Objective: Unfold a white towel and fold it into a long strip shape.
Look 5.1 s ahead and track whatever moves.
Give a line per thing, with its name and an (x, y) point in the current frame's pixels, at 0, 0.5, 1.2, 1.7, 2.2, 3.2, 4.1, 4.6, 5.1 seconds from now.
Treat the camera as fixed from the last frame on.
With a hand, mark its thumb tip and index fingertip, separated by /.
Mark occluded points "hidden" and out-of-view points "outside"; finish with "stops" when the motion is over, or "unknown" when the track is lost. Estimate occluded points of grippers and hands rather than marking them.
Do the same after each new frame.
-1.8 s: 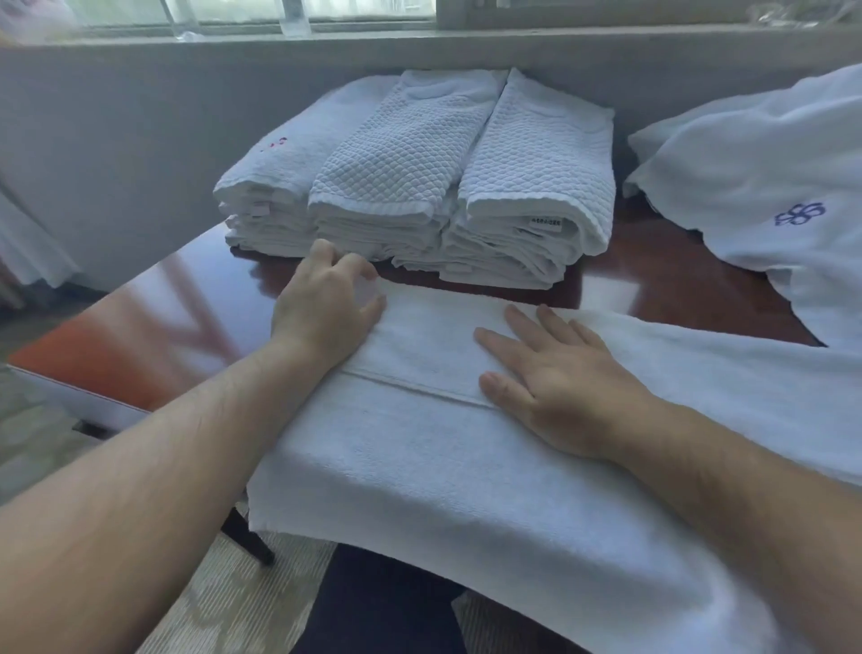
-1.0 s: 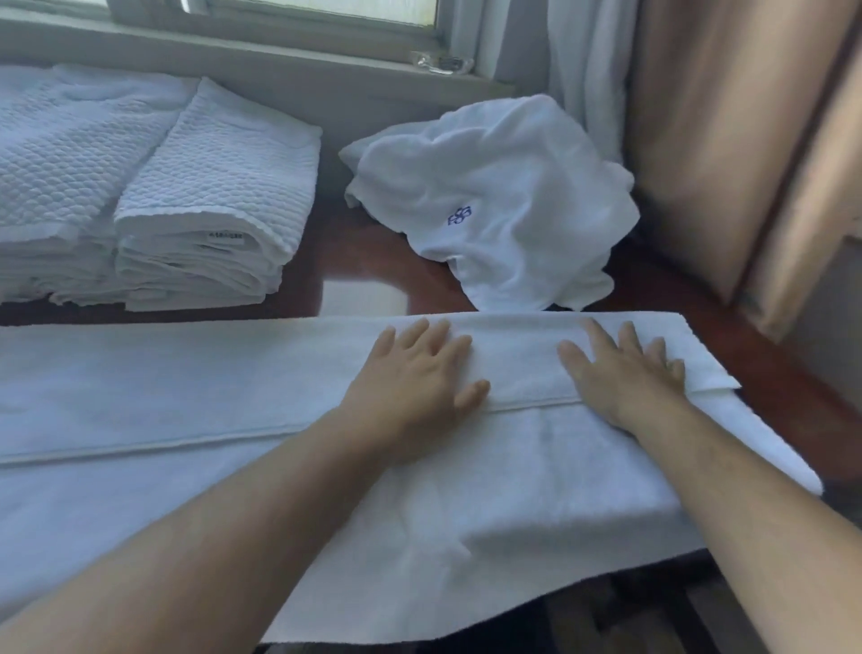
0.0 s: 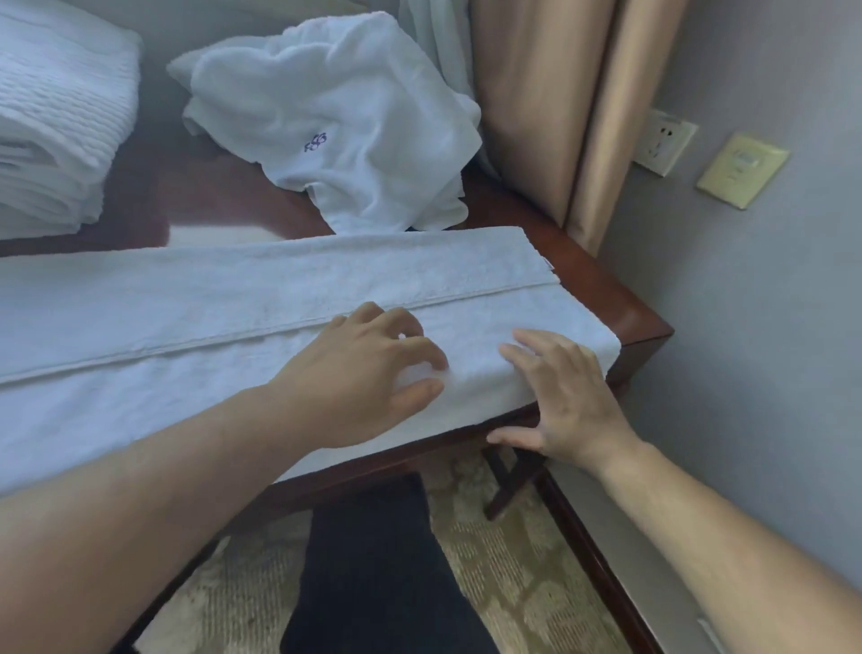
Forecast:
white towel with dark blue flower logo: (256, 357) (261, 361) (303, 309) (306, 311) (230, 312) (161, 322) (232, 315) (256, 304) (260, 303)
left hand: (442, 381)/(447, 362) (484, 416)/(465, 372) (393, 224)/(356, 236) (383, 242)/(349, 229) (121, 325)/(101, 284) outside outside (121, 294)/(126, 256) (89, 301)/(101, 252)
right hand: (492, 425)/(507, 347) (561, 312)/(560, 296) (559, 221)/(551, 235) (508, 235)/(523, 242) (196, 311)/(224, 305) outside outside/(25, 263) (208, 234)/(230, 244) (253, 221)/(282, 248)

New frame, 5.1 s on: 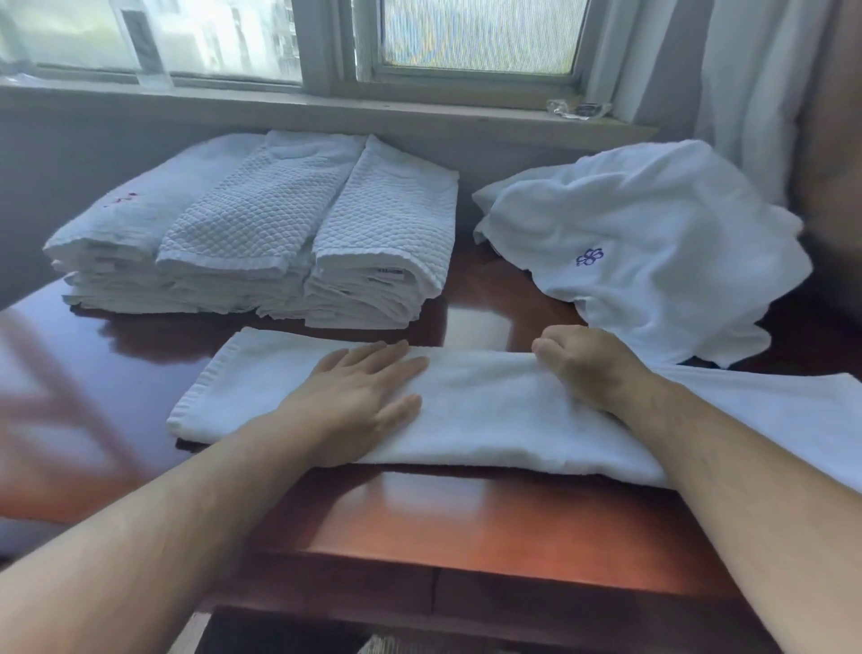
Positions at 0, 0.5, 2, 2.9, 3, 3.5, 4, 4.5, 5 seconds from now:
white towel with dark blue flower logo: (525, 411) (534, 415) (540, 427) (600, 388) (650, 404) (697, 434) (689, 435) (678, 439) (674, 442)
left hand: (416, 395)/(425, 352) (324, 366)/(319, 337) (377, 327)/(341, 262) (542, 347)/(550, 309) (594, 354)/(602, 312) (678, 414)/(687, 366) (704, 424)/(689, 375) (688, 423)/(668, 365) (691, 436)/(666, 375)
right hand: (540, 340)/(557, 364) (436, 407)/(446, 357) (434, 294)/(380, 352) (685, 315)/(650, 325) (770, 323)/(725, 335) outside/(851, 403) outside (738, 380)/(755, 358) (742, 383)/(773, 363)

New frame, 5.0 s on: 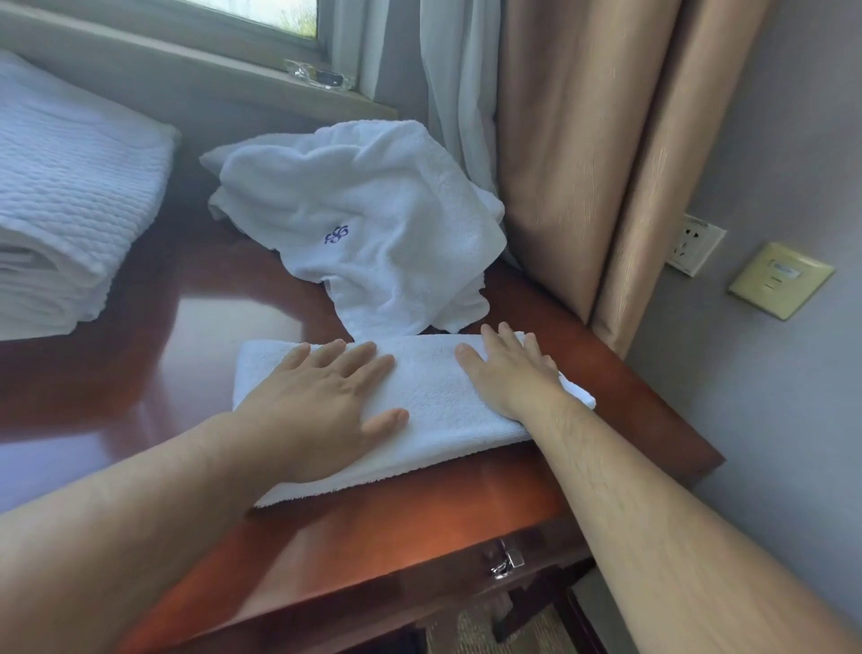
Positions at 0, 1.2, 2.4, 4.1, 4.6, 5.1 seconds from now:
white towel with dark blue flower logo: (411, 411) (16, 525) hidden outside outside outside
left hand: (404, 406)/(397, 348) outside unknown
right hand: (463, 346)/(489, 325) outside unknown

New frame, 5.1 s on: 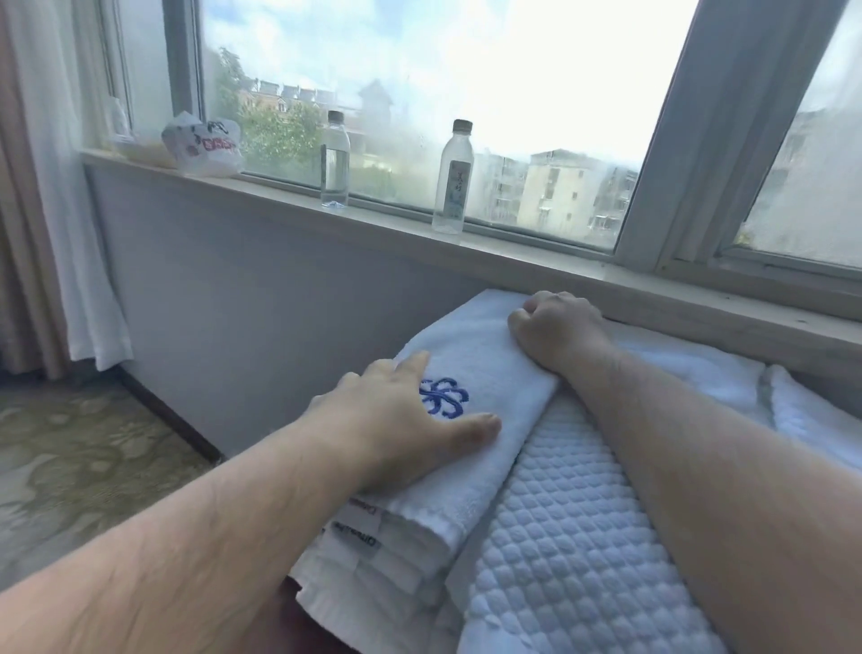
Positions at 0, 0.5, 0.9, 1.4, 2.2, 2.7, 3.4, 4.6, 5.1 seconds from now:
white towel with dark blue flower logo: (458, 391) (467, 389) (437, 326) stops
left hand: (497, 419)/(428, 346) (462, 428)/(412, 361) (501, 624)/(458, 483) unknown
right hand: (525, 310)/(528, 317) (522, 337)/(539, 329) (593, 515)/(603, 517) unknown

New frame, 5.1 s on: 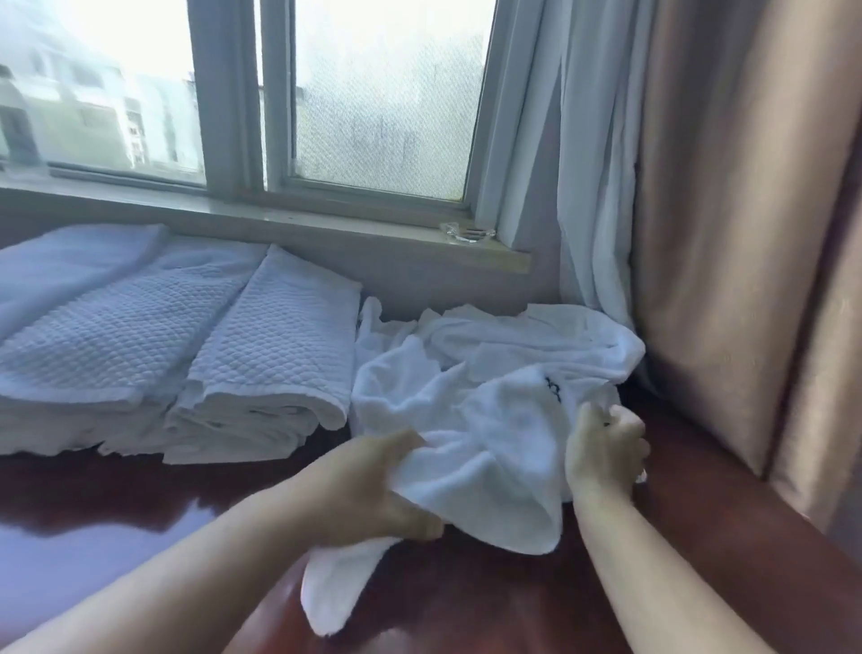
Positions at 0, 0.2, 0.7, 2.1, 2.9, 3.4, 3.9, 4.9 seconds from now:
white towel with purple flower logo: (471, 452) (458, 479) (452, 481) (440, 511) outside outside outside (370, 637)
crumpled white towel: (498, 351) (498, 351) (498, 351) (483, 354) (491, 407) stops
left hand: (442, 518)/(432, 462) (420, 519)/(443, 466) (404, 454)/(397, 462) (393, 457)/(375, 413) (355, 595)/(340, 512) (308, 575)/(246, 531) (259, 546)/(237, 495) (421, 584)/(423, 515)
right hand: (591, 406)/(599, 410) (443, 461)/(458, 392) (472, 451)/(496, 442) (449, 422)/(476, 398) (457, 516)/(469, 532) (370, 539)/(435, 481) (367, 516)/(394, 489) (638, 524)/(705, 546)

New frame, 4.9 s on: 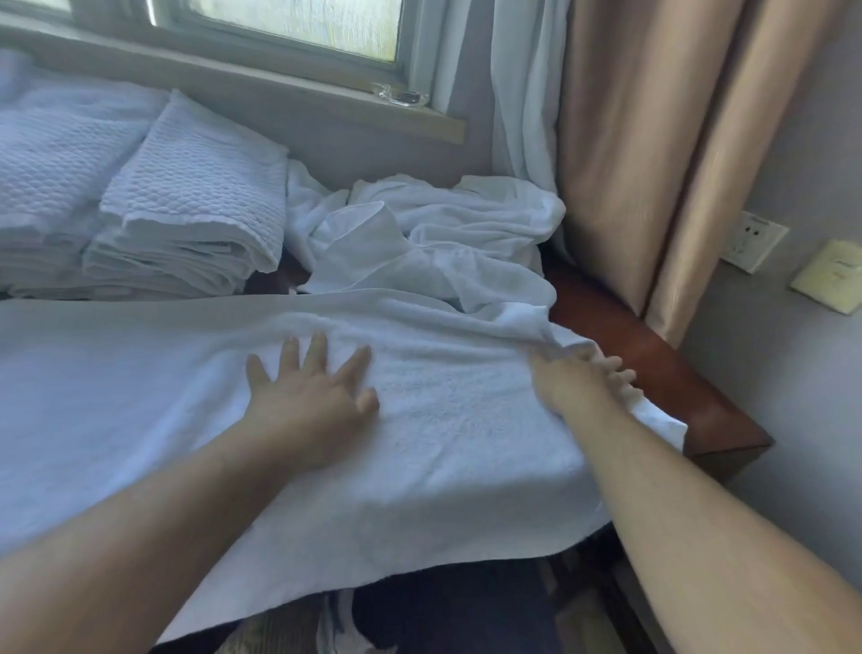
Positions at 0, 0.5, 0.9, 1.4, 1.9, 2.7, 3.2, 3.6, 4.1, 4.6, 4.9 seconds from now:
white towel with purple flower logo: (323, 432) (342, 447) (343, 452) (348, 445) (388, 428) (381, 451) (401, 463) (382, 469) (377, 462) (379, 440) (383, 449)
left hand: (364, 383)/(363, 339) (377, 391)/(376, 371) (375, 393)/(368, 342) (378, 348)/(373, 359) (388, 323)/(383, 293) (405, 355)/(420, 345) (435, 403)/(452, 401) (432, 409)/(445, 409) (429, 397)/(450, 382) (412, 356)/(424, 347) (434, 382)/(438, 383)
right hand: (541, 341)/(590, 357) (475, 327)/(474, 324) (520, 341)/(567, 342) (484, 297)/(498, 335) (555, 292)/(541, 313) (559, 319)/(553, 348) (591, 334)/(597, 359) (589, 356)/(600, 380) (585, 368)/(594, 386) (571, 326)/(586, 352) (600, 346)/(599, 365)

